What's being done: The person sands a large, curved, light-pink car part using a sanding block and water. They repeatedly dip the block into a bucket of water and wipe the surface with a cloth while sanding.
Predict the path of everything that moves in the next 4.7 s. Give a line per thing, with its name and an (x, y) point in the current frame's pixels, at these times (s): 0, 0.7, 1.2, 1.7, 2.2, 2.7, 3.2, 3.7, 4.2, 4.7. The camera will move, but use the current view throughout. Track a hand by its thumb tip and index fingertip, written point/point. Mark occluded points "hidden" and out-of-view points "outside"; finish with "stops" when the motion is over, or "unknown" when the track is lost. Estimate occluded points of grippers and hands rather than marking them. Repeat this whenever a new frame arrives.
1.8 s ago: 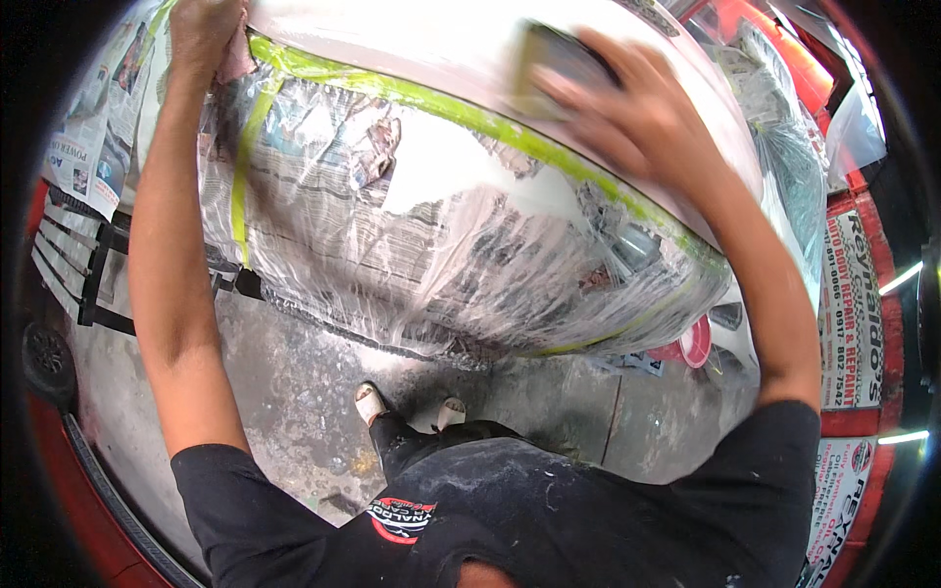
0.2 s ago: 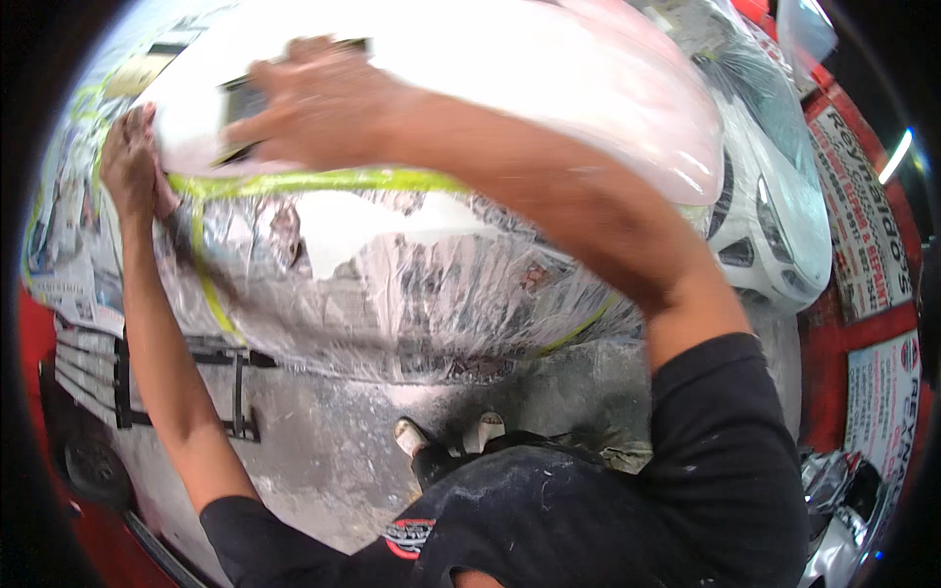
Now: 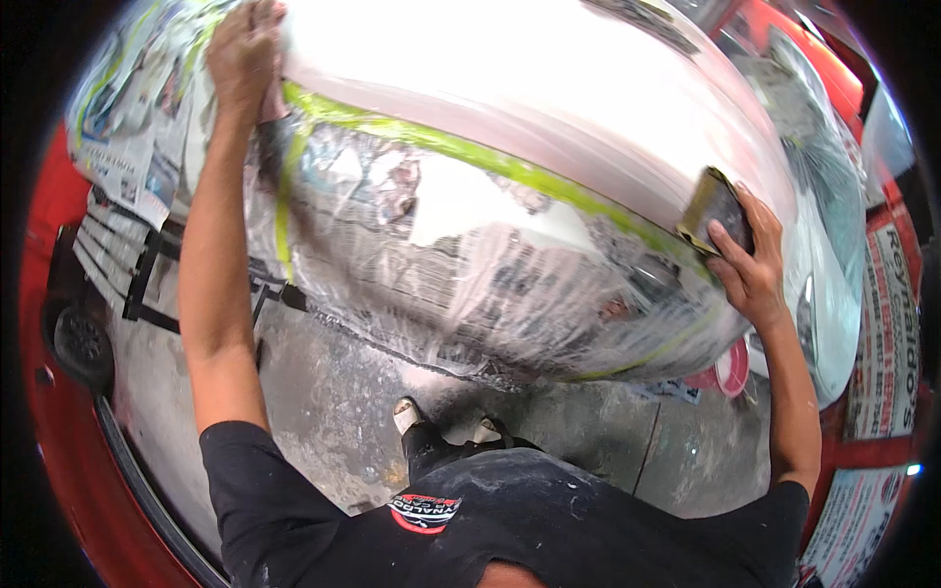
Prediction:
sanding block wrapped in sandpaper: (719, 218) (542, 89) (758, 232) (685, 156) (774, 229) (791, 223) (800, 232) (801, 239) (787, 239) (774, 260)
pink wet cloth: (273, 88) (286, 66) (272, 94) (246, 103) (241, 101) (216, 110) (223, 112) (230, 112) (324, 11) (726, 185)
left hand: (265, 22)/(268, 7) (285, 26)/(285, 24) (266, 13)/(272, 6) (244, 22)/(255, 17) (242, 23)/(252, 18) (215, 40)/(228, 27) (223, 43)/(239, 30) (237, 39)/(251, 29) outside (749, 149)/(730, 147)
right hand: (697, 239)/(693, 204) (529, 146)/(511, 104) (735, 255)/(741, 225) (660, 184)/(669, 147) (760, 242)/(770, 223) (784, 234)/(788, 224) (797, 242)/(803, 230) (798, 248)/(801, 249) (779, 253)/(784, 246) (767, 273)/(780, 255)

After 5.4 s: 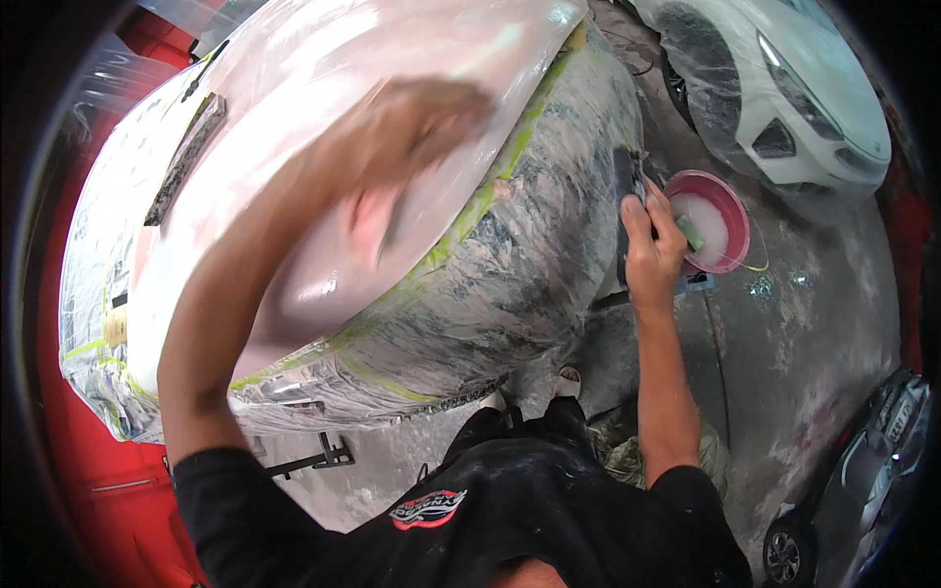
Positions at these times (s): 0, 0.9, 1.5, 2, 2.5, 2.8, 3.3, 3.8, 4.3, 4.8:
sanding block wrapped in sandpaper: (629, 191) (589, 197) (522, 209) (562, 205) (558, 123) (537, 116) (518, 74) (532, 17) (523, 46) (616, 64)
pink wet cloth: (372, 218) (346, 331) (286, 374) (278, 375) (271, 377) (267, 377) (279, 306) (278, 295) (282, 295) (327, 161)
left hand: (477, 129)/(489, 104) (426, 286)/(446, 246) (315, 337)/(323, 306) (320, 333)/(325, 311) (284, 350)/(282, 327) (278, 343)/(272, 318) (268, 244)/(270, 220) (260, 240)/(251, 220) (260, 233)/(240, 203) (348, 140)/(299, 150)
right hand: (631, 200)/(637, 180) (631, 166)/(591, 155) (561, 165)/(531, 154) (569, 163)/(575, 154) (540, 129)/(562, 97) (534, 129)/(538, 86) (535, 114)/(520, 74) (540, 52)/(533, 24) (520, 82)/(520, 47) (620, 72)/(614, 47)

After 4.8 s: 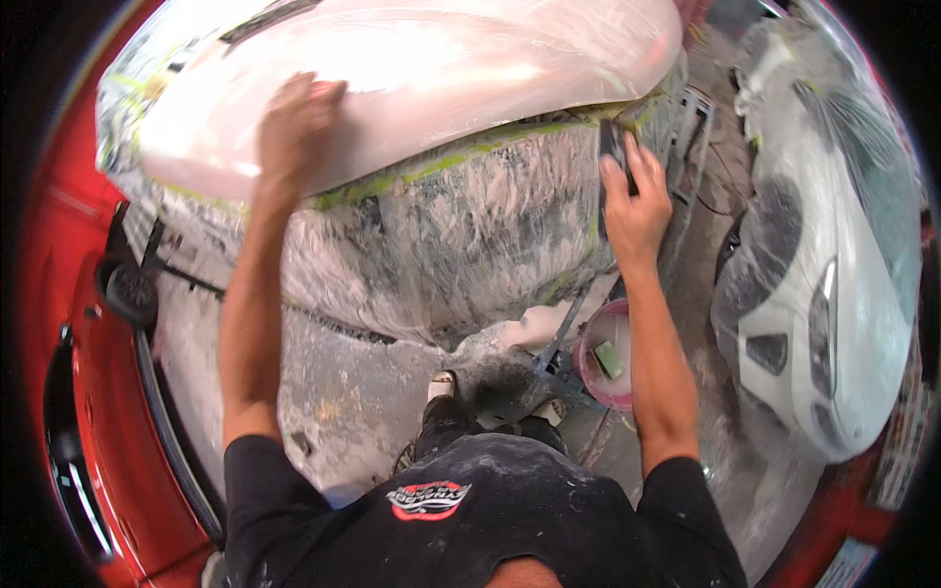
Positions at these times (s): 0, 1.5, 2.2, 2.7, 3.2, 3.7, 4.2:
sanding block wrapped in sandpaper: (613, 154) (622, 366) (633, 364) (640, 363) (647, 375) (641, 336) (649, 357)
pink wet cloth: (321, 93) (604, 375) hidden hidden hidden hidden hidden
left hand: (339, 87)/(313, 72) (606, 360)/(602, 358) (651, 321)/(639, 317) (385, 97)/(324, 82) (245, 62)/(212, 83) (330, 80)/(270, 82) (395, 62)/(332, 51)
right hand: (607, 162)/(627, 139) (624, 344)/(628, 349) (605, 367)/(608, 369) (633, 344)/(633, 351) (645, 359)/(644, 366) (633, 323)/(635, 325) (642, 347)/(642, 351)

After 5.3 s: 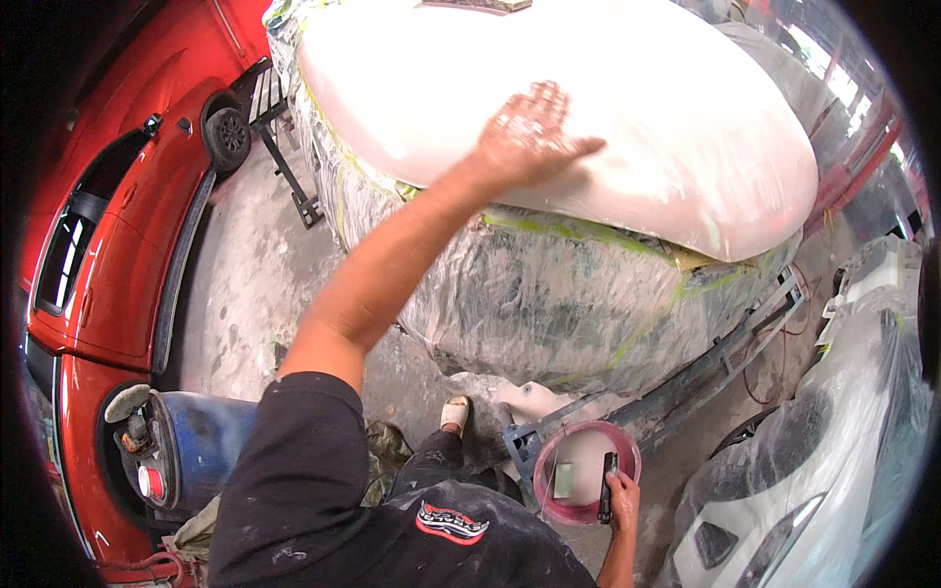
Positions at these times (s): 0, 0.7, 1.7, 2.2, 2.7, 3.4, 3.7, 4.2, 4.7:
sanding block wrapped in sandpaper: (607, 488) (616, 204) (466, 53) (492, 65) (568, 128) (485, 54) (521, 94) (519, 101) (490, 85)
left hand: (598, 148)/(556, 93) (498, 90)/(472, 55) (377, 82)/(392, 67) (376, 82)/(389, 70) (372, 79)/(384, 68) (382, 77)/(391, 72) (376, 79)/(384, 75) (369, 77)/(382, 72) (367, 77)/(380, 72)
right hand: (610, 476)/(611, 471) (626, 251)/(622, 188) (472, 65)/(473, 49) (501, 86)/(492, 65) (572, 159)/(552, 118) (495, 69)/(489, 53) (535, 118)/(512, 88) (540, 133)/(506, 97) (505, 112)/(481, 84)

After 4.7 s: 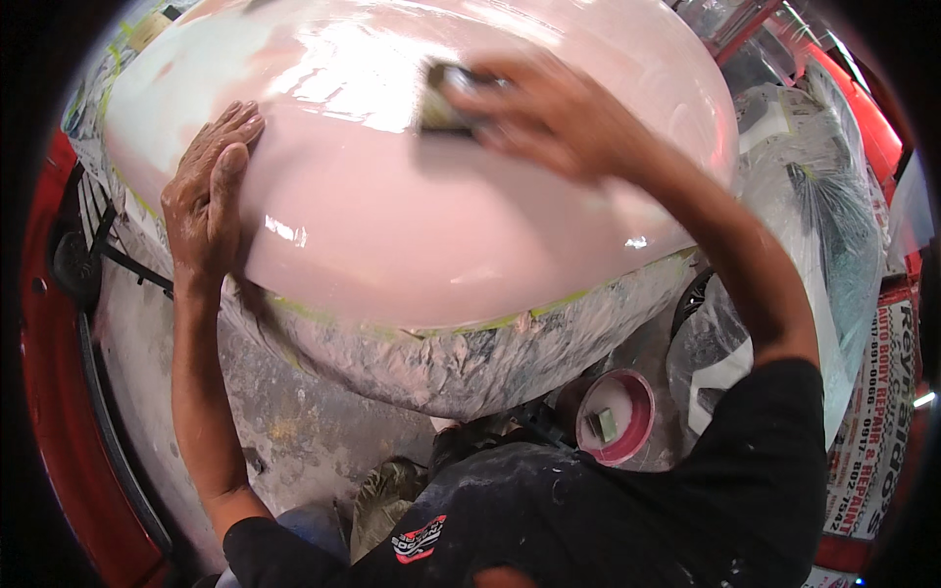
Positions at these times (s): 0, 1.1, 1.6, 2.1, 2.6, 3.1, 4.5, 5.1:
sanding block wrapped in sandpaper: (459, 100) (514, 117) (405, 45) (584, 195) (692, 224) (687, 224) (279, 114) (249, 207)
left hand: (242, 142)/(253, 121) (259, 139)/(261, 120) (272, 127)/(276, 109) (287, 55)/(242, 36) (411, 69)/(333, 28) (639, 225)/(593, 132) (197, 134)/(182, 110) (186, 146)/(174, 113)
right hand: (491, 139)/(446, 101) (520, 138)/(487, 100) (439, 66)/(405, 37) (605, 241)/(587, 192) (699, 247)/(697, 202) (693, 244)/(687, 202) (321, 122)/(283, 107) (296, 216)/(261, 195)

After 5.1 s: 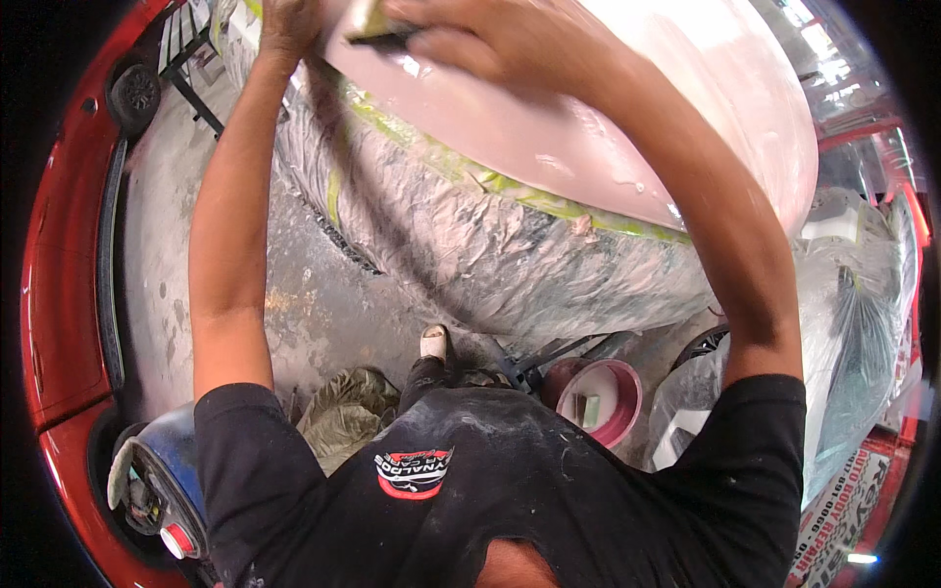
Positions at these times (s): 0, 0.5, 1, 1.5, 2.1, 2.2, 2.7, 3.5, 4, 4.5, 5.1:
sanding block wrapped in sandpaper: (382, 21) (389, 2) outside outside outside outside outside outside outside (703, 269) (706, 386)
left hand: outside outside outside outside outside outside outside outside outside outside (647, 137)/(591, 38)
right hand: (422, 42)/(394, 20) (426, 29)/(388, 0) outside outside outside outside outside outside outside (695, 312)/(716, 262) (700, 405)/(718, 370)

